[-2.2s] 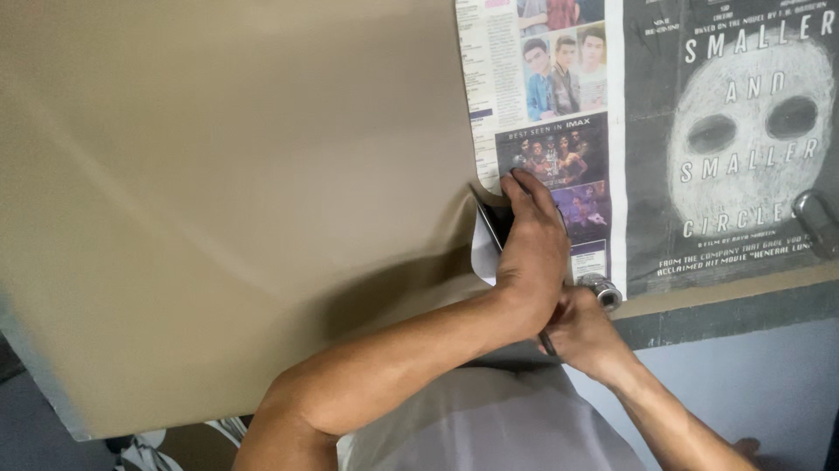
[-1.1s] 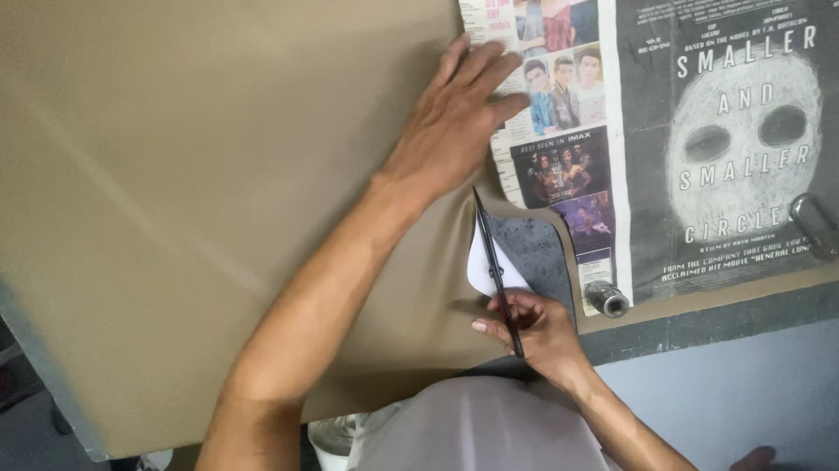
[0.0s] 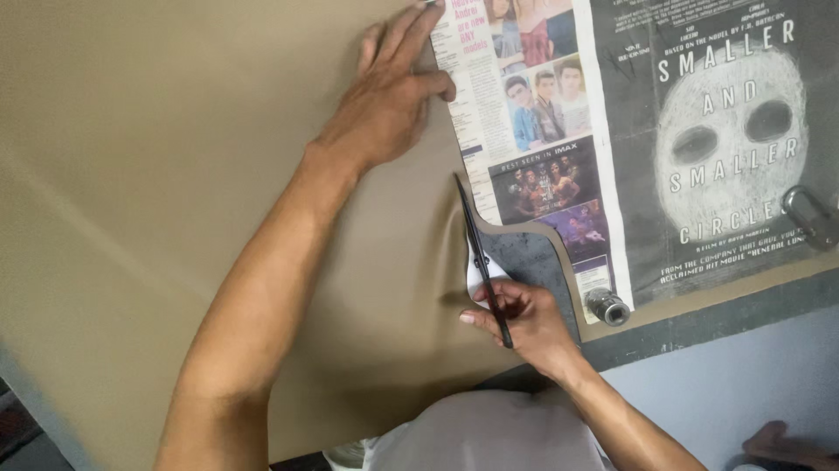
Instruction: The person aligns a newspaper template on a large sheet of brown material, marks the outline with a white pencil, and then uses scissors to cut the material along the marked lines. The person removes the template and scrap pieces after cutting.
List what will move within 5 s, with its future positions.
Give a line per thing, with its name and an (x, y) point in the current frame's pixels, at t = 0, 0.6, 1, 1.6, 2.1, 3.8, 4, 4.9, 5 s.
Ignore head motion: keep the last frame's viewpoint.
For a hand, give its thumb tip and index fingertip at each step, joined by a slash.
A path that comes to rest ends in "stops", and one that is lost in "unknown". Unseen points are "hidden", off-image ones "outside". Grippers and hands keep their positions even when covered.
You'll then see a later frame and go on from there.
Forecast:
black scissors with red handle: (481, 260) (475, 240) (470, 222) (461, 192) (450, 160) (417, 75) (410, 59) (598, 300) (620, 313)
left hand: (421, 102)/(442, 102) (403, 69)/(442, 32) (396, 53)/(433, 34) (387, 36)/outside (371, 17)/outside unknown
right hand: (465, 315)/(476, 307) (457, 295)/(468, 284) (450, 279)/(463, 271) (443, 247)/(452, 241) (431, 215)/(443, 212) (387, 126)/(408, 134) (382, 116)/(403, 127) (558, 354)/(570, 337) (578, 367)/(589, 348)

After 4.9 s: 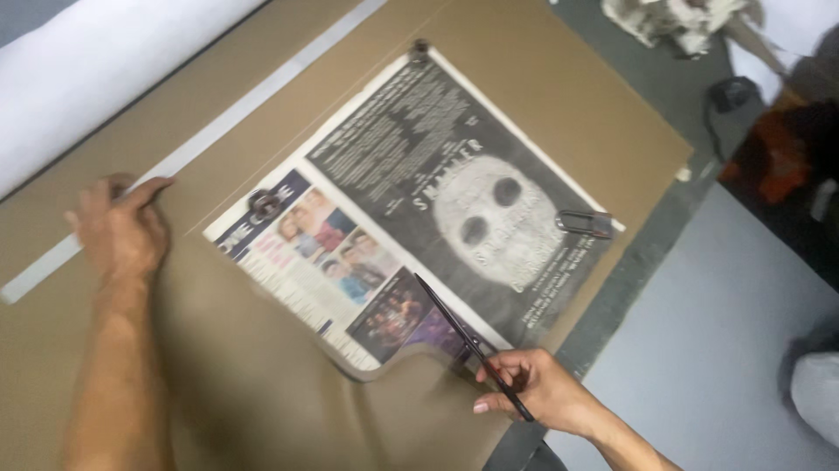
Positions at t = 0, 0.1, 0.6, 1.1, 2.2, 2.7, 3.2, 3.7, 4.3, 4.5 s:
black scissors with red handle: (472, 345) (494, 344) (593, 323) (709, 182) outside outside outside outside outside outside
long metal ruler: (210, 135) (214, 126) (252, 81) outside stops
left hand: (144, 211)/(167, 198) (143, 208)/(164, 198) (147, 236)/(97, 216) (403, 393)/(374, 402) outside outside outside stops
right hand: (475, 409)/(478, 388) (496, 407)/(498, 387) (607, 375)/(603, 359) (735, 226)/(722, 215) outside outside outside outside outside outside

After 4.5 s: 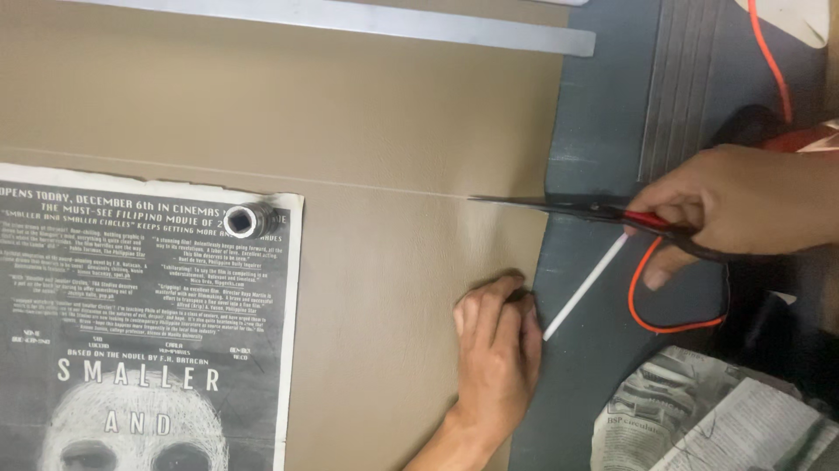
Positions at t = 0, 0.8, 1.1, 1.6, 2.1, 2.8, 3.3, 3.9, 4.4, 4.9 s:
black scissors with red handle: (598, 211) (549, 204) (511, 199) (465, 190) (403, 186) (329, 171) (286, 188) (288, 189) (268, 194) (256, 187)
left hand: (532, 315)/(528, 300) (533, 312)/(528, 302) (533, 315)/(529, 301) (534, 317)/(532, 301) (534, 324)/(530, 301) (537, 329)/(533, 310) (551, 342)/(549, 327) (492, 415)/(489, 373) (129, 260)/(65, 223) (129, 254)/(65, 208)
right hand: (656, 280)/(647, 241) (591, 275)/(586, 239) (554, 271)/(549, 228) (498, 263)/(504, 225) (433, 259)/(441, 215) (365, 240)/(377, 198) (332, 255)/(357, 203) (334, 253)/(361, 213) (295, 262)/(313, 220) (270, 263)/(302, 216)

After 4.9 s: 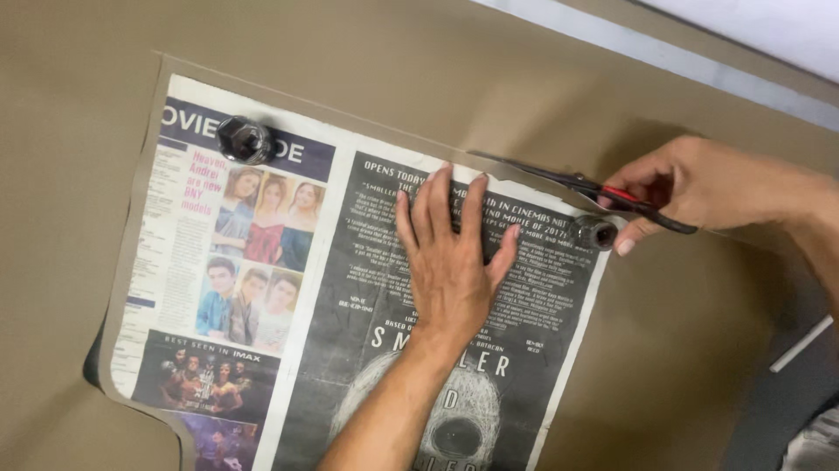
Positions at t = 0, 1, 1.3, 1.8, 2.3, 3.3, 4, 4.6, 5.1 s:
black scissors with red handle: (579, 183) (457, 150) (437, 136) (395, 118) (341, 101) (290, 79) outside outside outside
left hand: (515, 231)/(476, 182) (506, 231)/(474, 186) (491, 225)/(470, 189) (488, 229)/(476, 206) (483, 230)/(477, 207) (484, 224)/(480, 203) (487, 220)/(487, 198) (773, 415)/(804, 391) (737, 356)/(780, 330)
right hand: (613, 255)/(609, 215) (494, 218)/(494, 179) (471, 202)/(475, 163) (432, 179)/(436, 144) (381, 172)/(388, 125) (337, 153)/(340, 114) outside outside outside

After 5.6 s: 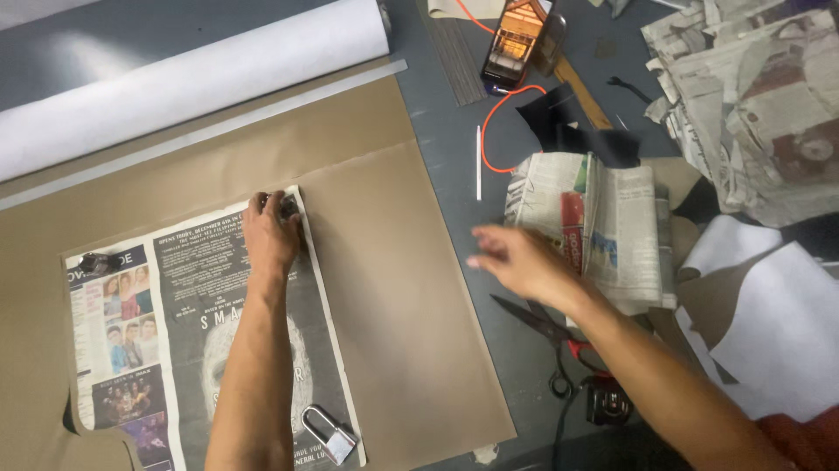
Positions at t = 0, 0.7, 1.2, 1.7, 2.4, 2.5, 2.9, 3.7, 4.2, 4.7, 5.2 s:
newspaper template with skull ad: (210, 353) (210, 353) (210, 353) (210, 353) (210, 353) (210, 353) (210, 353) (210, 353) (210, 353) (210, 353) (191, 391)
white pencil: (478, 162) (488, 171) (423, 338) outside (523, 396) (529, 394) (549, 381) (528, 425) (614, 411) (582, 400) (430, 460)
silver padlock: (330, 434) (330, 434) (336, 439) (342, 444) (528, 382) (531, 381) (550, 372) (543, 370) stops
small metal socket: hidden hidden outside outside (471, 279) (500, 260) (522, 255) stops
small metal socket: (287, 207) (441, 145) (474, 167) stops
large metal hex socket: (98, 264) (98, 264) (98, 264) (98, 264) (98, 264) (98, 264) (98, 264) (239, 202) (489, 227) (488, 262) (488, 262)
left hand: (295, 219)/(279, 192) (445, 172)/(453, 142) (271, 381)/(255, 362) outside (486, 293)/(472, 266) (514, 275)/(502, 250) (376, 280)/(366, 263) (258, 212)/(235, 194) (499, 241)/(492, 208) (359, 376)/(302, 348) (284, 414)/(277, 405)
right hand: (473, 264)/(476, 232) (485, 185)/(497, 146) (420, 363)/(409, 359) outside/(331, 453) (514, 417)/(529, 390) (521, 417)/(535, 389) (536, 404)/(555, 377) (518, 429)/(524, 416) (605, 442)/(617, 413) (588, 406)/(583, 372) outside/(421, 430)

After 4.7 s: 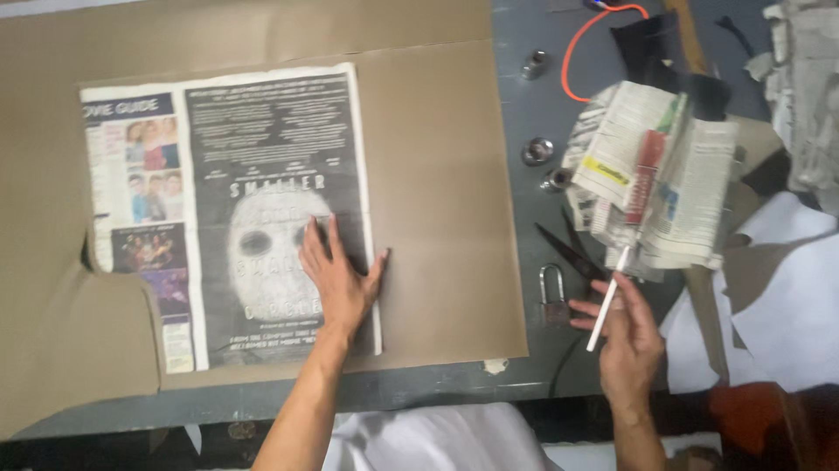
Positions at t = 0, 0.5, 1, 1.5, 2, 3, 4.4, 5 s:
newspaper template with skull ad: (236, 218) (199, 258) (54, 242) (38, 242) (63, 254) (54, 244) (112, 254) (76, 282)
white pencil: (607, 301) (443, 337) (391, 336) (298, 245) (313, 230) (321, 264) (341, 296) (328, 289)
left hand: (387, 253)/(335, 215) (309, 279)/(301, 271) outside outside (14, 362)/(9, 349) outside/(8, 336) (7, 373)/(48, 342) outside
right hand: (616, 303)/(616, 273) (435, 339)/(448, 304) (382, 319)/(375, 315) (282, 240)/(284, 226) (297, 229)/(298, 220) (306, 250)/(308, 241) (324, 279)/(325, 259) (316, 278)/(311, 259)

